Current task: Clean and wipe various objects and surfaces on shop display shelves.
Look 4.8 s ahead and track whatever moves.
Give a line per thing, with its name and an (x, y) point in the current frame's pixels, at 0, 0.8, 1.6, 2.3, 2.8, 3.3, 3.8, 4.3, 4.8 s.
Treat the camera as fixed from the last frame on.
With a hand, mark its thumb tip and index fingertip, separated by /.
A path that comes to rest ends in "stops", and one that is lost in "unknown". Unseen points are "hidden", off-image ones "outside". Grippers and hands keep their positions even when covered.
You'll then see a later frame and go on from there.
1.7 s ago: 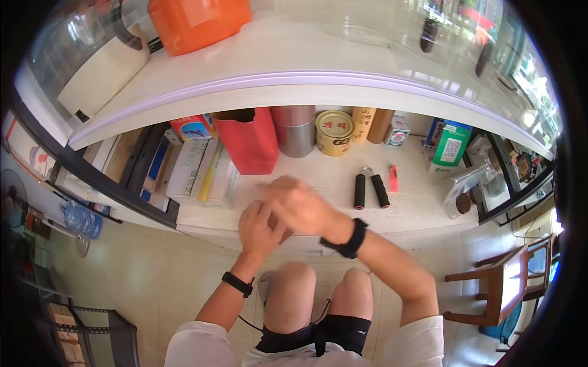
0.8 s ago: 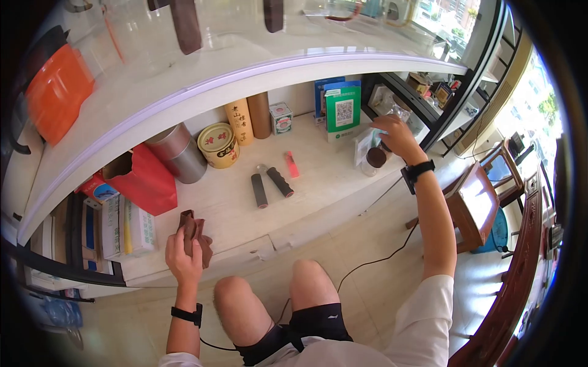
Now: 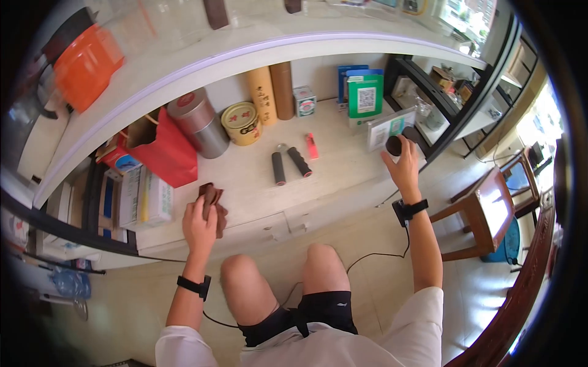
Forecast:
brown cleaning cloth: (213, 207) (217, 196) (352, 162) (251, 155) (300, 124) (326, 125) (311, 175) (184, 203) (219, 168)
black hand grip strengthener: (288, 163) (310, 162) (381, 170) (358, 171) (355, 171) (355, 171) (371, 166) (364, 166) (359, 171)
pink lighter: (311, 146) (314, 144) (383, 165) hidden hidden hidden (367, 165) (367, 151) (361, 152)
left hand: (213, 207)/(204, 196) (229, 213)/(209, 193) (355, 182)/(348, 168) (275, 160)/(257, 162) (318, 133)/(301, 133) (335, 138)/(324, 130) (319, 197)/(305, 179) (197, 207)/(181, 207) (233, 172)/(217, 174)
right hand: (386, 154)/(399, 135) (299, 168)/(312, 141) (387, 164)/(387, 157) (348, 169)/(364, 152) (344, 169)/(362, 150) (348, 168)/(361, 150) (371, 161)/(377, 150) (358, 163)/(374, 149) (351, 168)/(370, 152)

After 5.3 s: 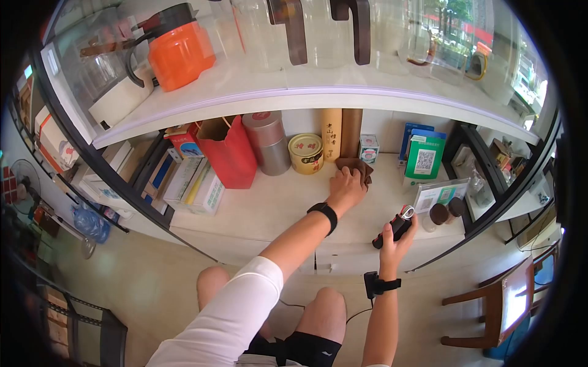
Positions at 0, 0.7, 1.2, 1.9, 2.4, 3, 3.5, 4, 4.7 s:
brown cleaning cloth: (355, 171) (296, 215) (254, 197) (362, 172) (366, 218) (254, 207) stops
black hand grip strengthener: (394, 228) (402, 227) (397, 226) (393, 225) (401, 225) (365, 205) (361, 200) (331, 181) (291, 199)
pink lighter: hidden hidden hidden (396, 222) (411, 210) (373, 195) (365, 198) stops
left hand: (363, 186)/(355, 176) (299, 236)/(293, 218) (266, 208)/(255, 202) (371, 187)/(363, 180) (362, 237)/(363, 224) (261, 224)/(255, 211) stops
right hand: (387, 223)/(411, 210) (398, 221)/(417, 213) (391, 220)/(414, 210) (382, 220)/(409, 209) (397, 219)/(416, 211) (355, 204)/(378, 186) (370, 207)/(376, 201) (342, 187)/(347, 183) (295, 202)/(300, 198)

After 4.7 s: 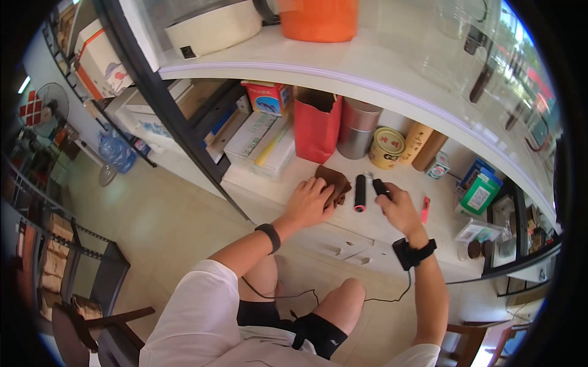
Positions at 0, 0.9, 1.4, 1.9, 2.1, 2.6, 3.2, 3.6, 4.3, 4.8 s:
black hand grip strengthener: (370, 191) (259, 129) stops
pink lighter: (425, 209) (425, 209) (425, 209) (426, 205) (425, 204) (417, 205) (403, 187) (434, 171) (406, 143) (389, 135)
right hand: (378, 198)/(379, 193) (258, 148)/(267, 138) (333, 180)/(337, 174) (425, 202)/(429, 212) (423, 204)/(425, 213) (415, 206)/(414, 205) (398, 193)/(400, 192) (426, 175)/(423, 177) (400, 148)/(402, 147) (393, 138)/(398, 138)

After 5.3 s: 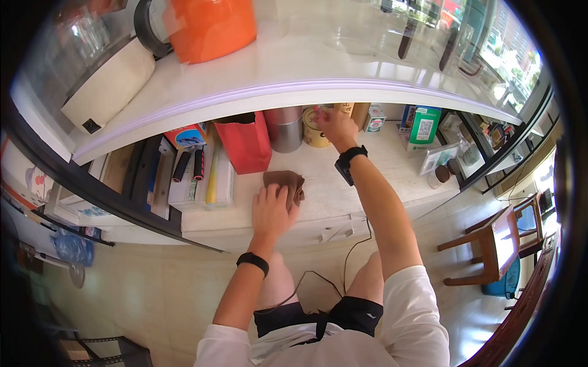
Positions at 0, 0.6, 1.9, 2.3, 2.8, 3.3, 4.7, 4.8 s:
brown cleaning cloth: (284, 188) (286, 187) (280, 186) (271, 190) (376, 191) (353, 151) (377, 184) (369, 175)
clear acrylic QR code stand: (439, 158) (439, 158) (355, 169) (319, 168) (315, 168) (315, 168) (333, 180) (344, 197)
left hand: (290, 203)/(286, 189) (291, 203)/(286, 188) (282, 199)/(272, 185) (270, 202)/(258, 188) (315, 230)/(309, 201) (285, 201)/(275, 182) (308, 208)/(308, 208) (318, 217)/(318, 214)
right hand: (317, 109)/(324, 122) (382, 159)/(375, 157) (335, 170)/(327, 159) (293, 159)/(289, 144) (373, 195)/(383, 163) (363, 174)/(357, 159) (379, 183)/(384, 167) (365, 183)/(372, 165)

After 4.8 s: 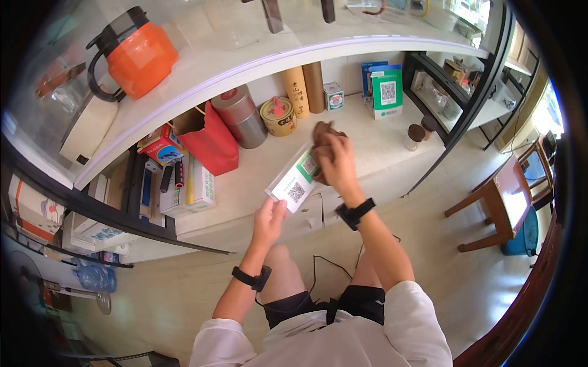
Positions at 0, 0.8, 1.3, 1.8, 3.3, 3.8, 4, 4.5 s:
brown cleaning cloth: (324, 150) (310, 171) (334, 164) (348, 166) (283, 185) (292, 171) (299, 173) (302, 165)
clear acrylic QR code stand: (300, 175) (297, 182) (291, 188) (310, 183) (289, 200) (292, 207) stops
left hand: (281, 200)/(283, 197) (270, 228)/(270, 215) (291, 239)/(288, 231) (299, 233)/(297, 209) (254, 223)/(274, 207) (258, 225)/(274, 209) (259, 226)/(279, 213) (258, 231)/(275, 213)
right hand: (322, 158)/(324, 139) (316, 192)/(312, 167) (335, 173)/(340, 144) (330, 172)/(327, 162) (301, 212)/(287, 186) (310, 195)/(295, 171) (313, 200)/(299, 177) (314, 195)/(300, 172)

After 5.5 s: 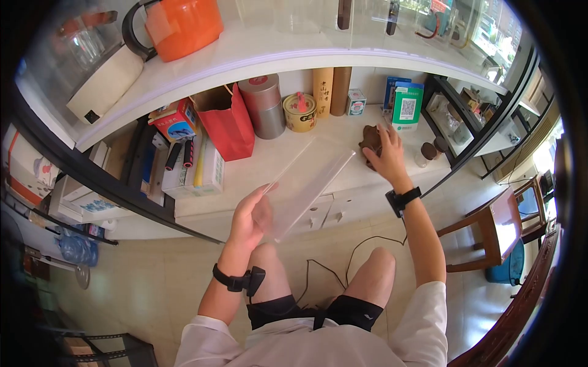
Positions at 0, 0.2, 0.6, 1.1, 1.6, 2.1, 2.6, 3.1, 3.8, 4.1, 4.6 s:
brown cleaning cloth: (371, 145) (383, 147) (383, 147) (383, 147) (362, 149) (361, 153) (361, 153) (361, 153) (361, 153) (361, 153) hidden
clear acrylic QR code stand: (303, 186) (310, 169) (306, 152) (301, 141) (298, 141) (298, 139) stops
green and blue QR code signs: (406, 105) (406, 105) (406, 105) (406, 105) (406, 105) (406, 105) (406, 107) (403, 107) (393, 112) (393, 106) (345, 162)
left hand: (258, 191)/(276, 186) (265, 168)/(281, 169) (248, 143)/(256, 144) (272, 157)/(255, 135) (283, 178)/(278, 157) (283, 174)/(266, 154) (279, 172)/(265, 154) (281, 172)/(265, 155) (281, 172)/(265, 155) (281, 172)/(265, 156) (312, 191)/(305, 165)
right hand: (372, 147)/(377, 124) (353, 154)/(346, 141) (340, 137)/(338, 139) (331, 137)/(335, 130) (348, 169)/(352, 151) (332, 141)/(337, 133) (388, 109)/(426, 92) (388, 110)/(422, 92) (394, 97)/(399, 96) (394, 99)/(397, 99) (351, 163)/(355, 146)

